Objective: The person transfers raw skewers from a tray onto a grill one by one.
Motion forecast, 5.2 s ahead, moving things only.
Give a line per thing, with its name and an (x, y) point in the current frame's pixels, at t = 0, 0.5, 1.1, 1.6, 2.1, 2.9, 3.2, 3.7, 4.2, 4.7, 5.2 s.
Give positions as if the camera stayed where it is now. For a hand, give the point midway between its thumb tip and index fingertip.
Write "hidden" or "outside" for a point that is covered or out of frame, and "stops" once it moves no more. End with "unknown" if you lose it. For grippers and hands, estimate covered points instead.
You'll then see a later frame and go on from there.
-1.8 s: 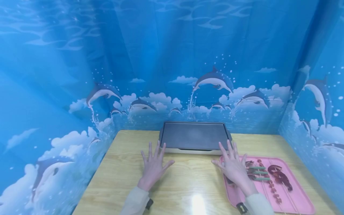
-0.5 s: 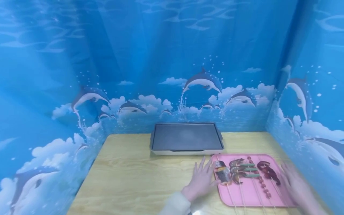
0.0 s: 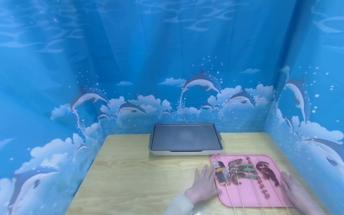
pink plastic tray: (252, 180) (248, 181) (240, 180) (233, 181) (226, 180) (212, 180) (205, 181) (198, 181) (192, 181) stops
silver fish chunk skewer: (221, 174) (217, 174) (210, 174) (204, 175) (196, 175) (182, 175) (177, 175) (170, 175) (165, 174) stops
shrimp skewer: (235, 171) (231, 172) (224, 172) (218, 172) (210, 172) (196, 173) (190, 173) (184, 173) (179, 172) stops
green vegetable skewer: (249, 171) (245, 172) (237, 171) (231, 172) (223, 172) (209, 172) (204, 172) (197, 172) (192, 172) stops
small red meat cube skewer: (259, 179) (254, 179) (246, 178) (239, 178) (232, 178) (217, 178) (212, 178) (204, 178) (199, 178) stops
dark red octopus tentacle skewer: (267, 173) (263, 173) (255, 172) (248, 172) (241, 172) (227, 173) (221, 173) (215, 173) (209, 173) stops
left hand: (218, 180) (215, 181) (207, 181) (199, 182) (191, 182) (176, 181) (171, 180) (163, 180) (158, 180) (155, 175) (164, 193)
right hand: (282, 175) (277, 175) (268, 174) (260, 174) (253, 175) (240, 179) (235, 179) (228, 179) (222, 180) stops

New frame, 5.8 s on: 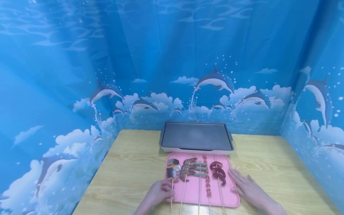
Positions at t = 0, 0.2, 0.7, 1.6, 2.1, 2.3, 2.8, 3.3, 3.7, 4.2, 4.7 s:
silver fish chunk skewer: (174, 171) (173, 172) (171, 158) (172, 136) stops
shrimp skewer: (188, 170) (188, 170) (188, 170) (188, 170) (188, 170) (188, 170) (188, 170) (188, 170) (188, 170) (187, 170) (186, 159)
left hand: (174, 192) (172, 193) (168, 178) (171, 148) (170, 150) (169, 149) (169, 152) (178, 178) (184, 192) (183, 192) (182, 184)

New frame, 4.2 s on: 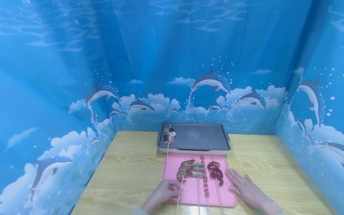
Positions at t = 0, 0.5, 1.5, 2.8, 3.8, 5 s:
shrimp skewer: (185, 171) (184, 160) (183, 134) stops
green vegetable skewer: (198, 171) (198, 171) (198, 171) (198, 171) (198, 171) (198, 134)
left hand: (181, 193) (180, 185) (183, 150) (184, 152) (200, 192) (199, 152)

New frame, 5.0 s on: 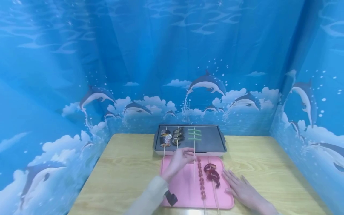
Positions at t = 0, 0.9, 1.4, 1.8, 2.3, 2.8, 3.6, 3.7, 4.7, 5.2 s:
left hand: (195, 154) (194, 150) (189, 144) (175, 141) (160, 156) (163, 170) (162, 172) unknown
right hand: (224, 181) (223, 182) (223, 182) (223, 181) (223, 182) (223, 177) (208, 204) (206, 204) (201, 206) (206, 207)

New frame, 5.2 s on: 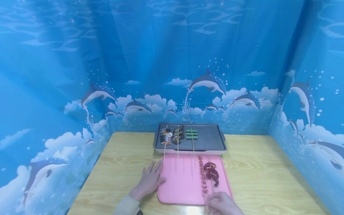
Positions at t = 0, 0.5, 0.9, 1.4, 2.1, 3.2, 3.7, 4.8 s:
small red meat cube skewer: (203, 177) (207, 161) (210, 148) (203, 138) stops
dark red octopus tentacle skewer: (211, 173) (211, 173) (211, 173) (211, 173) (211, 173) (211, 173) (215, 172) (212, 137)

